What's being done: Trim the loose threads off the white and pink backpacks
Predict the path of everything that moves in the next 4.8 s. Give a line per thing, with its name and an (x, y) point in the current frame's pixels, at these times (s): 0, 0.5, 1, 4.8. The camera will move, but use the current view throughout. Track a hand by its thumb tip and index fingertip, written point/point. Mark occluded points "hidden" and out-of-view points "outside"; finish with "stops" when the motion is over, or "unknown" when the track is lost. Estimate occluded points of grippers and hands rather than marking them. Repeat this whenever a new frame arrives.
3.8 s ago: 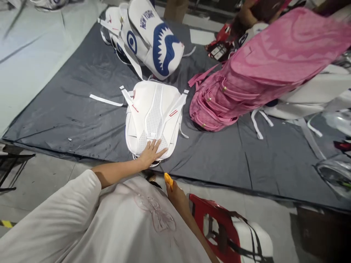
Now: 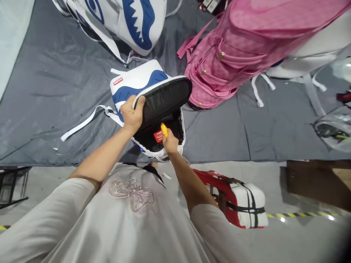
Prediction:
white backpack with blue shark mouth: (129, 22) (129, 22) (129, 22) outside
left hand: (142, 95)/(135, 109) (152, 94)/(146, 100) (166, 151)/(165, 148) (129, 54)/(129, 56)

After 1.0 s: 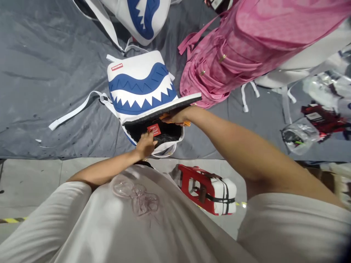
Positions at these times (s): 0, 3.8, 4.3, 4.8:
white backpack with blue shark mouth: (145, 102) hidden (256, 116) (256, 116)
white backpack with blue shark mouth: (140, 18) outside (126, 63) (128, 138)
left hand: (160, 147)/(159, 144) (129, 38)/(129, 40) unknown

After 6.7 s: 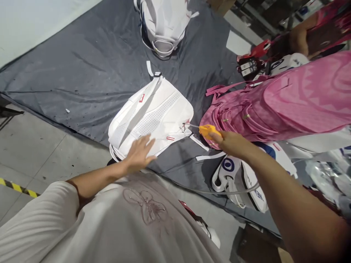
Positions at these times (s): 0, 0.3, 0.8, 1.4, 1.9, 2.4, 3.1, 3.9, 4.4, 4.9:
orange air blow gun: (208, 132) (205, 149) (187, 154) (192, 170) (167, 180) (172, 175) (178, 177) (168, 182) (162, 185) (166, 181)
white backpack with blue shark mouth: (152, 119) (153, 122) (155, 122) (158, 123) (161, 124) (165, 125) (173, 122) (171, 126) (171, 122) (155, 110)
left hand: (152, 153)/(152, 137) (153, 151)/(153, 146) (145, 139)/(148, 143) (154, 152)/(153, 141) (127, 125)/(133, 130) (131, 127)/(142, 133) (138, 125)/(153, 134) (146, 139)/(142, 131) (158, 155)/(167, 143) (160, 171)/(161, 166)
right hand: (202, 136)/(205, 146) (204, 151)/(208, 163) (195, 153)/(195, 155) (192, 177)/(195, 180) (167, 186)/(169, 187) (170, 181)/(173, 184) (177, 183)/(177, 186) unknown

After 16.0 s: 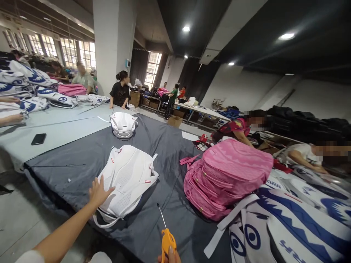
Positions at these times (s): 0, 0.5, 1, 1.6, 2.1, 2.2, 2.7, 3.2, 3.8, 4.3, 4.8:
orange air blow gun: hidden hidden (142, 203) (144, 158) (133, 163) (136, 158) (144, 163) (168, 178) (160, 170) (162, 180) (145, 221)
white backpack with blue shark mouth: (126, 183) (129, 181) (129, 175) (127, 173) (130, 173) (131, 173) (126, 179) (127, 175) (129, 175) (130, 172) (131, 177)
left hand: (111, 186)/(101, 176) (117, 185)/(111, 172) (114, 182)/(114, 170) (112, 166)/(118, 172) (112, 171)/(117, 177) (115, 171)/(117, 176) (120, 180)/(120, 172) (129, 211)/(136, 192) (129, 183)/(130, 191) (138, 192)/(138, 185) (112, 175)/(114, 179)

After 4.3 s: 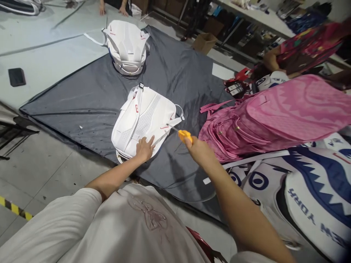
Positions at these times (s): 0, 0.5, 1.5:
orange air blow gun: (185, 136) (161, 168) hidden
white backpack with blue shark mouth: (144, 124) (145, 129) (148, 130)
left hand: (154, 145)/(153, 137) (122, 128)/(126, 131) (131, 130)/(137, 135)
right hand: (184, 143)/(187, 147) (162, 171)/(163, 174) (161, 154)/(160, 154)

